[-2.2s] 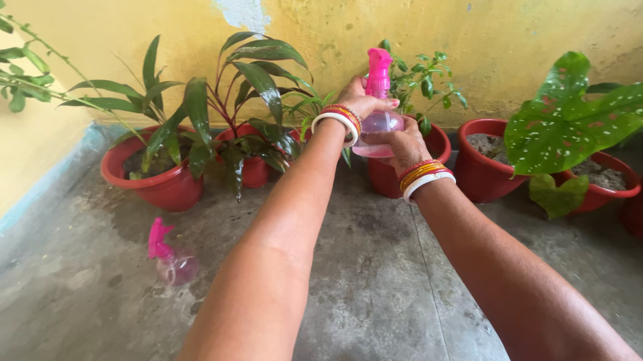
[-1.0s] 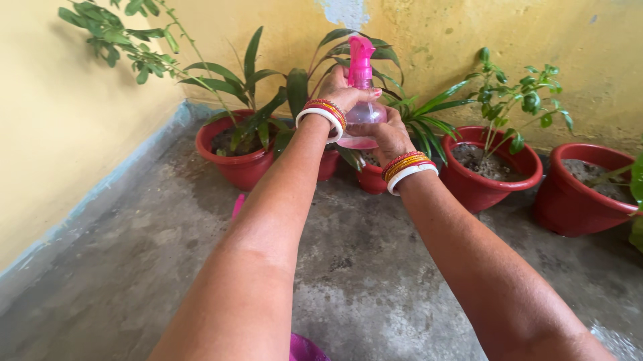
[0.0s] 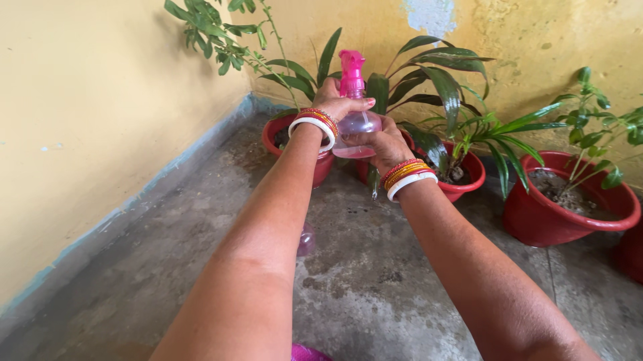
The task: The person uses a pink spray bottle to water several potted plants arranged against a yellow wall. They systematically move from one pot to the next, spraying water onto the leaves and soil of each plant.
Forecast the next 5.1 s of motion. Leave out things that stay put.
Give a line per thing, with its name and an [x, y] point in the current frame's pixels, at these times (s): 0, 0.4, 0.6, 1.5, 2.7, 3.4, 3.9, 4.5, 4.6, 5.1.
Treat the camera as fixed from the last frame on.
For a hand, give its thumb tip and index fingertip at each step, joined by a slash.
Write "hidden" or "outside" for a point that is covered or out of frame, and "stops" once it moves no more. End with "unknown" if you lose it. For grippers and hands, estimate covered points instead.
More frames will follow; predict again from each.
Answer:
pink spray bottle: [354, 108] [333, 114] [334, 111] [332, 110] [458, 108] [536, 125] [612, 147] outside outside outside
left hand: [372, 104]/[348, 87] [350, 108]/[326, 94] [352, 105]/[325, 93] [348, 104]/[319, 91] [481, 103]/[455, 82] [563, 123]/[531, 97] outside/[611, 116] outside outside outside
right hand: [350, 136]/[364, 114] [330, 142]/[340, 118] [333, 140]/[345, 116] [332, 141]/[342, 114] [450, 136]/[467, 115] [524, 158]/[552, 134] [598, 178]/[630, 158] outside outside outside

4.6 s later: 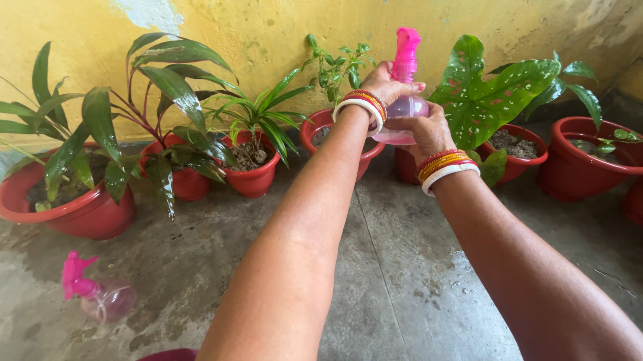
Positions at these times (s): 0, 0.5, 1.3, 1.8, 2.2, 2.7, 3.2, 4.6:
pink spray bottle: [403, 90] [384, 84] [303, 87] [252, 98] [216, 101] [164, 107] [117, 120] [101, 148]
left hand: [423, 89]/[405, 72] [405, 81]/[384, 63] [321, 81]/[296, 65] [270, 89]/[244, 77] [237, 92]/[206, 77] [186, 95]/[155, 83] [138, 109]/[104, 101] [119, 133]/[95, 120]
right hand: [390, 121]/[413, 100] [374, 116]/[393, 95] [295, 119]/[316, 93] [247, 129]/[265, 105] [213, 134]/[233, 108] [159, 141]/[178, 110] [118, 158]/[133, 125] [102, 184]/[122, 148]

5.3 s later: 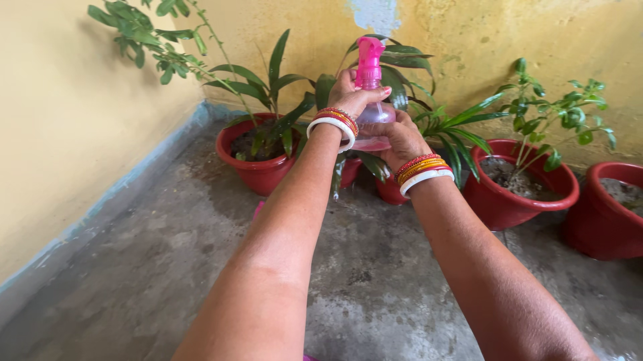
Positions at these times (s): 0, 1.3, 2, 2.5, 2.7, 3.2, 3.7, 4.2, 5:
pink spray bottle: [370, 97] [506, 124] [598, 133] [616, 137] [610, 134] [576, 119] [509, 107] [448, 112] [386, 107]
left hand: [389, 91]/[364, 73] [529, 119]/[503, 101] [631, 133]/[600, 111] outside/[611, 114] [642, 135]/[610, 113] [607, 119]/[576, 98] [534, 105]/[505, 82] [465, 106]/[444, 88] [404, 103]/[380, 85]
right hand: [366, 126]/[372, 105] [497, 152]/[513, 133] [582, 163]/[604, 146] [600, 167]/[612, 149] [595, 164]/[613, 149] [565, 150]/[582, 134] [500, 137]/[514, 121] [440, 138]/[457, 121] [384, 134]/[392, 114]

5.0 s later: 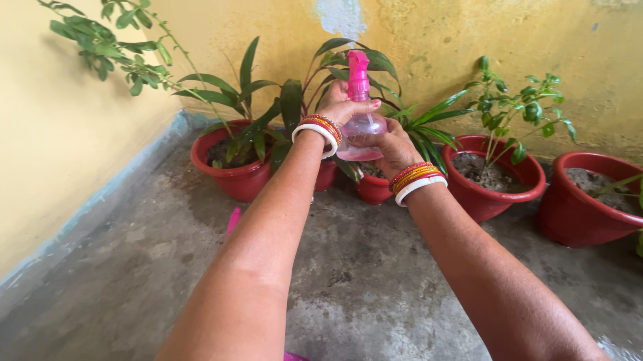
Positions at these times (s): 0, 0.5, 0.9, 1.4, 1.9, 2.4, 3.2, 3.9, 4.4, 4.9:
pink spray bottle: [360, 109] [320, 107] [291, 106] [245, 130] [236, 149] [246, 146] [308, 112] [377, 108] [428, 114] [487, 123]
left hand: [378, 104]/[355, 87] [337, 100]/[314, 85] [307, 98]/[284, 85] [261, 120]/[256, 122] [251, 139]/[238, 138] [261, 137]/[251, 128] [323, 104]/[306, 94] [395, 98]/[378, 87] [448, 108]/[429, 95] [510, 119]/[494, 103]
right hand: [357, 136]/[366, 116] [317, 135]/[326, 112] [288, 136]/[292, 111] [244, 156]/[252, 133] [236, 174]/[249, 150] [245, 174]/[258, 148] [307, 142]/[318, 119] [373, 137]/[386, 117] [424, 144]/[439, 122] [484, 156]/[502, 136]

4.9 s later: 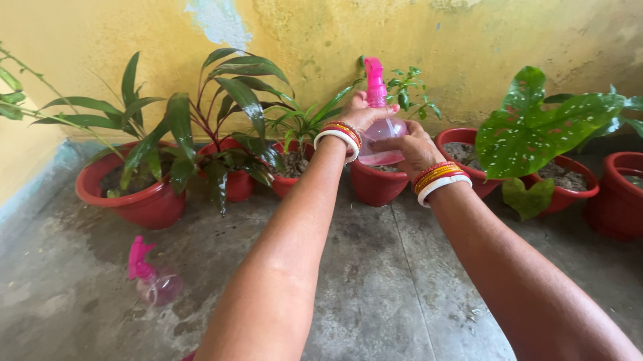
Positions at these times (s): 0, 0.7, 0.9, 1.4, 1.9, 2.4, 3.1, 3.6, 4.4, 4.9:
pink spray bottle: [379, 114] [441, 116] [446, 116] [433, 116] [394, 111] [347, 110] [291, 115] [255, 119] [177, 129] [137, 156]
left hand: [397, 109]/[384, 97] [462, 110]/[443, 101] [468, 111]/[446, 100] [455, 111]/[435, 99] [413, 105]/[395, 95] [364, 103]/[350, 91] [306, 108]/[287, 96] [273, 112]/[260, 103] [197, 121]/[182, 110] [154, 144]/[144, 137]
right hand: [377, 144]/[392, 124] [436, 143]/[446, 125] [441, 145]/[451, 127] [427, 143]/[433, 125] [391, 137]/[402, 121] [345, 136]/[350, 117] [288, 141]/[290, 121] [252, 147]/[253, 126] [173, 158]/[182, 134] [137, 186]/[150, 158]

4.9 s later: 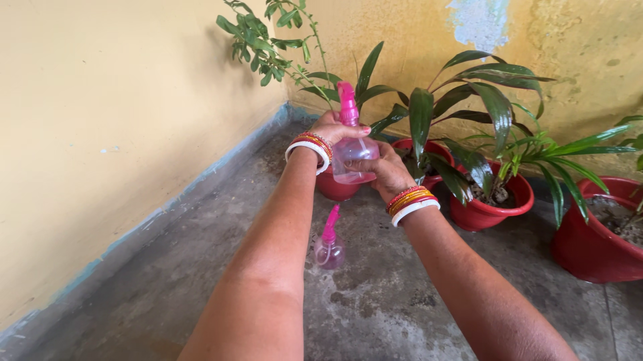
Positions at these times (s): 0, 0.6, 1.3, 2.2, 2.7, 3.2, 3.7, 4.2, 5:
pink spray bottle: [353, 136] [337, 154] [389, 142] [480, 137] [537, 152] [586, 171] [617, 194] [580, 200] [524, 194]
left hand: [369, 130]/[357, 120] [352, 147]/[339, 140] [406, 135]/[391, 125] [501, 133]/[484, 118] [562, 146]/[540, 131] [614, 170]/[591, 152] outside/[627, 176] [610, 199]/[584, 185] [547, 191]/[523, 177]
right hand: [351, 163]/[360, 141] [338, 177]/[346, 158] [391, 168]/[397, 150] [479, 164]/[487, 146] [535, 180]/[541, 160] [579, 201]/[585, 181] [608, 222]/[608, 203] [576, 225]/[583, 213] [524, 214]/[524, 201]

